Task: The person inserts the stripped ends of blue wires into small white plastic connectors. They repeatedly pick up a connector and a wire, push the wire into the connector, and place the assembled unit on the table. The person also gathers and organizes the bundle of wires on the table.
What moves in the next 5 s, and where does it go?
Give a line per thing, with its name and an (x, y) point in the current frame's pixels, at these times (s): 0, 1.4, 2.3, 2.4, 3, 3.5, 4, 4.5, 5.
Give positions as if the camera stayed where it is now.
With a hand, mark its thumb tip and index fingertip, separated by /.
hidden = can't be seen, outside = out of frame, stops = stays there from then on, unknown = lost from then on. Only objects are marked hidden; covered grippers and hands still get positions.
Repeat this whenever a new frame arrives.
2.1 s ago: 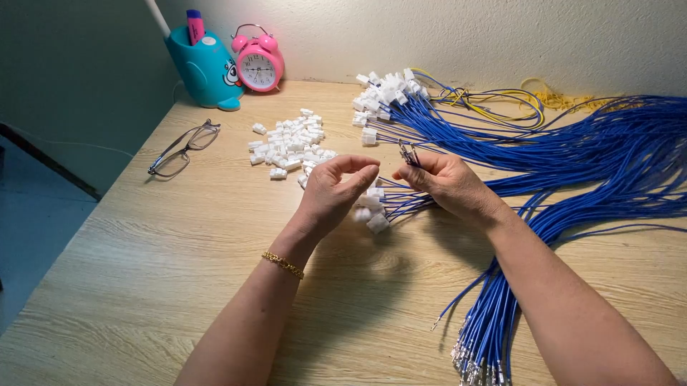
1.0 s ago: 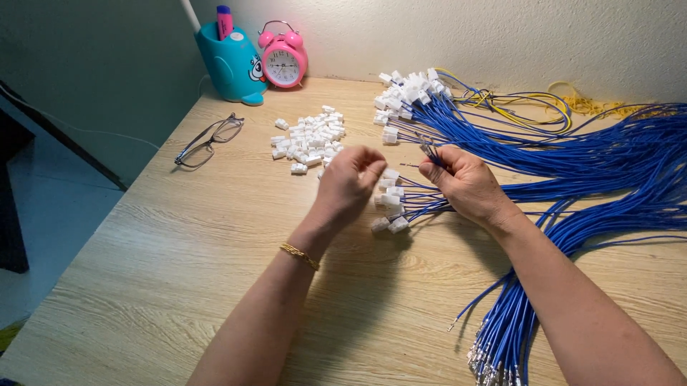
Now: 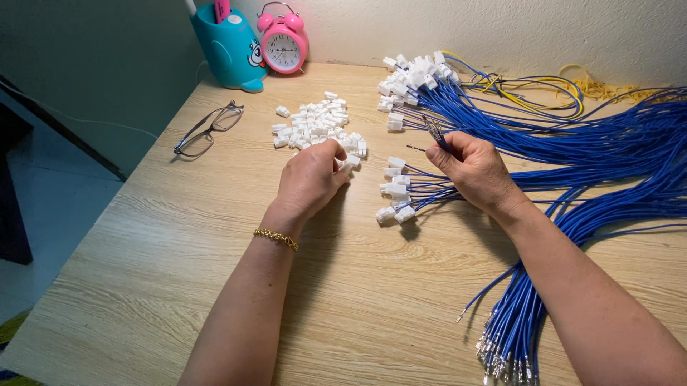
bunch of blue wires with metal tips: (440, 139) (442, 151) (442, 149) (443, 150) (440, 159) (437, 160) stops
small white plastic connector: (341, 165) (396, 159) (397, 159) (398, 160) (406, 166) (412, 169) hidden hidden hidden
left hand: (346, 177)/(341, 161) (388, 158)/(397, 147) (388, 159)/(396, 154) (390, 159)/(398, 154) (399, 165)/(407, 156) (407, 167)/(412, 158) (412, 163)/(409, 151) (416, 160)/(415, 155) (416, 162)/(414, 158)
right hand: (429, 148)/(430, 155) (427, 158)/(433, 170) (427, 158)/(435, 171) (427, 158)/(435, 171) (425, 167)/(429, 175) (416, 166)/(424, 177) (414, 161)/(419, 175) (415, 170)/(418, 183) (412, 166)/(414, 175)

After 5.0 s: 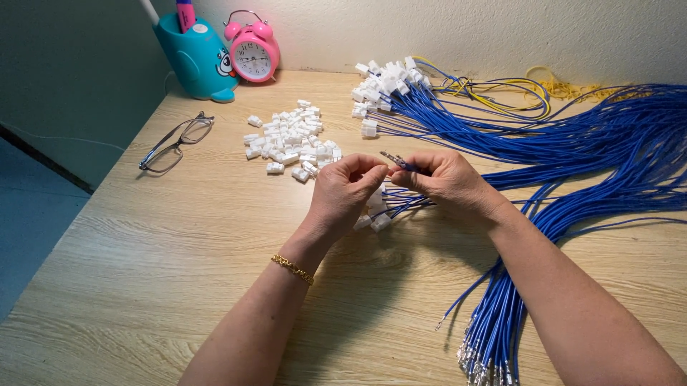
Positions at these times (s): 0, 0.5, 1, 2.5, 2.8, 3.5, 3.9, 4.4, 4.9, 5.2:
bunch of blue wires with metal tips: (405, 165) (406, 163) (414, 149) (420, 152) (418, 157) (418, 162) (416, 162) (417, 162) (412, 162) (410, 159)
small white plastic connector: hidden hidden hidden (369, 161) (370, 165) (379, 171) (380, 169) (383, 172) (388, 175) (387, 178)
left hand: (388, 168)/(387, 165) (388, 174)/(384, 171) (308, 147)/(312, 136) (362, 159)/(371, 154) (364, 157)/(375, 158) (370, 161)/(376, 162) (374, 169)/(379, 159) (377, 174)/(382, 160) (384, 175)/(389, 162) (383, 178)/(384, 169)
right hand: (385, 174)/(388, 182) (387, 169)/(392, 176) (402, 155)/(405, 166) (402, 160)/(403, 164) (399, 164)/(403, 168) (398, 170)/(402, 174) (399, 171)/(401, 175) (400, 173)/(402, 176) (392, 174)/(396, 178) (392, 169)/(395, 177)

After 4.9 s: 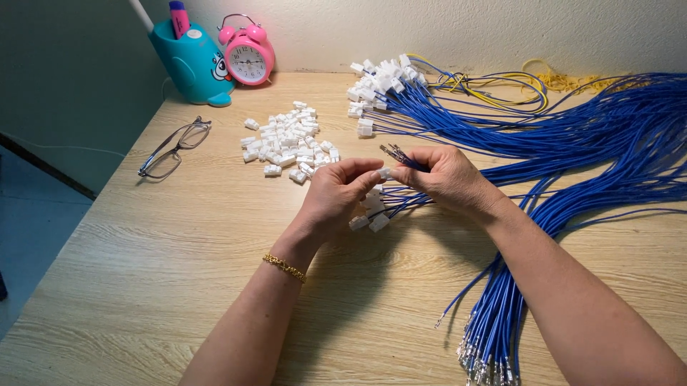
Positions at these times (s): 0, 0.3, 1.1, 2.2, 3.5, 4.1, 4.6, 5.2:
left hand: (380, 174)/(385, 161) (379, 178)/(380, 168) (373, 160)/(374, 155) (368, 166)/(370, 158) (341, 165)/(336, 163) (348, 155)/(353, 149) (352, 157)/(358, 154) (358, 157)/(361, 155)
right hand: (388, 173)/(392, 177) (387, 168)/(391, 176) (391, 162)/(395, 171) (389, 161)/(397, 173) (391, 156)/(394, 163) (395, 158)/(396, 161) (397, 161)/(398, 162) (396, 166)/(399, 169)

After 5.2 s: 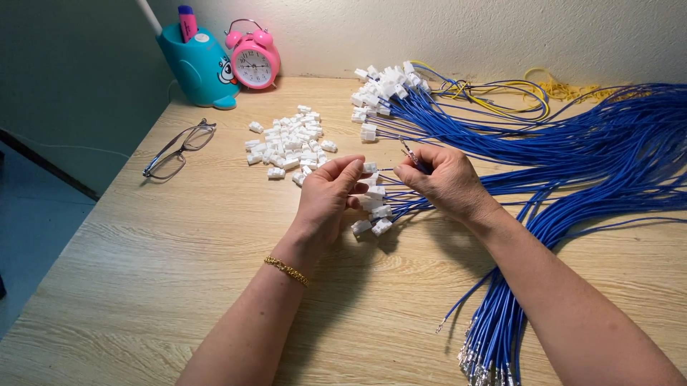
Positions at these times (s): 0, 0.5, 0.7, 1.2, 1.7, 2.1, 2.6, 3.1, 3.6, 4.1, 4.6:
bunch of blue wires with metal tips: (416, 162) (414, 164) (412, 166) (418, 163) (414, 166) (414, 161) (403, 170) (410, 162) (408, 163) (415, 158) (414, 159)
left hand: (361, 161)/(363, 158) (364, 161)/(366, 159) (362, 160)/(364, 159) (366, 163)/(370, 158) (366, 165)/(370, 159) (370, 165)/(371, 159) (384, 166)/(381, 147) (374, 163)/(377, 158) (376, 164)/(375, 165) (316, 169)/(313, 157) (325, 178)/(325, 175)
right hand: (398, 169)/(401, 173) (397, 171)/(398, 174) (396, 172)/(397, 174) (395, 168)/(396, 170) (390, 172)/(393, 176) (392, 159)/(390, 167) (385, 178)/(385, 183) (390, 167)/(391, 173) (391, 165)/(391, 170) (397, 158)/(398, 159) (396, 159)/(394, 160)

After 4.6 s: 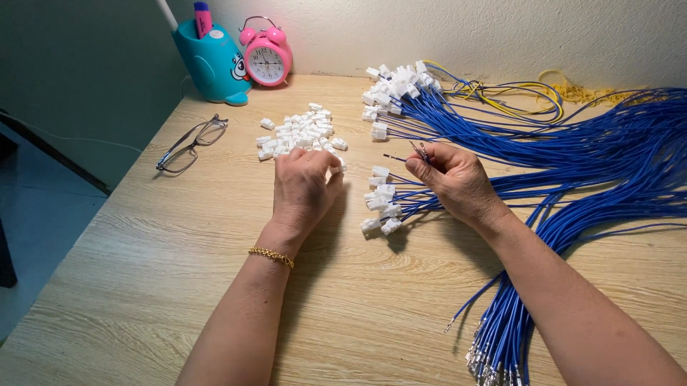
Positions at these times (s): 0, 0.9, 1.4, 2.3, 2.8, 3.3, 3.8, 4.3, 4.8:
bunch of blue wires with metal tips: (426, 158) (427, 162) (428, 163) (432, 163) (430, 162) (437, 161) (434, 161) (433, 162) (441, 156)
small white plastic connector: (337, 166) (376, 160) (381, 163) (385, 167) (388, 166) (390, 167) (390, 164) (391, 167) (382, 162)
left hand: (336, 175)/(336, 172) (371, 157)/(370, 150) (375, 160)/(374, 153) (380, 164)/(378, 157) (382, 165)/(380, 157) (386, 166)/(382, 158) (385, 164)/(384, 151) (386, 165)/(387, 154) (374, 162)/(378, 152)
right hand: (408, 157)/(406, 158) (408, 166)/(410, 168) (409, 165)/(412, 171) (410, 171)/(411, 173) (407, 171)/(408, 172) (412, 167)/(411, 168) (407, 171)/(406, 170) (405, 172)/(405, 171) (413, 169)/(416, 167)

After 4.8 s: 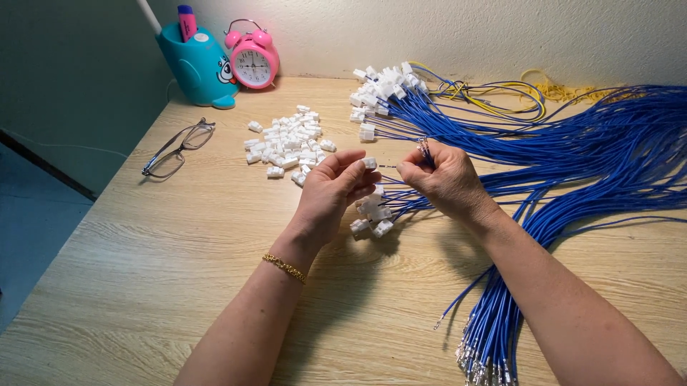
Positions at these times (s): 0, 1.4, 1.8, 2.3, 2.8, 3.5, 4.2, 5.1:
bunch of blue wires with metal tips: (427, 157) (420, 163) (412, 161) (413, 155) (402, 170) (421, 162) (415, 154) (422, 155)
small white plastic connector: (369, 163) (385, 170) (380, 166) hidden hidden hidden hidden hidden
left hand: (362, 163)/(365, 154) (377, 169)/(378, 160) (373, 165)/(374, 156) (375, 166)/(373, 158) (387, 164)/(388, 156) (377, 169)/(380, 161) (326, 175)/(323, 156) (371, 173)/(370, 158)
right hand: (401, 169)/(403, 168) (397, 174)/(397, 173) (397, 166)/(399, 172) (397, 162)/(396, 168) (384, 177)/(384, 185) (394, 166)/(399, 171) (399, 158)/(403, 164) (398, 166)/(401, 168)

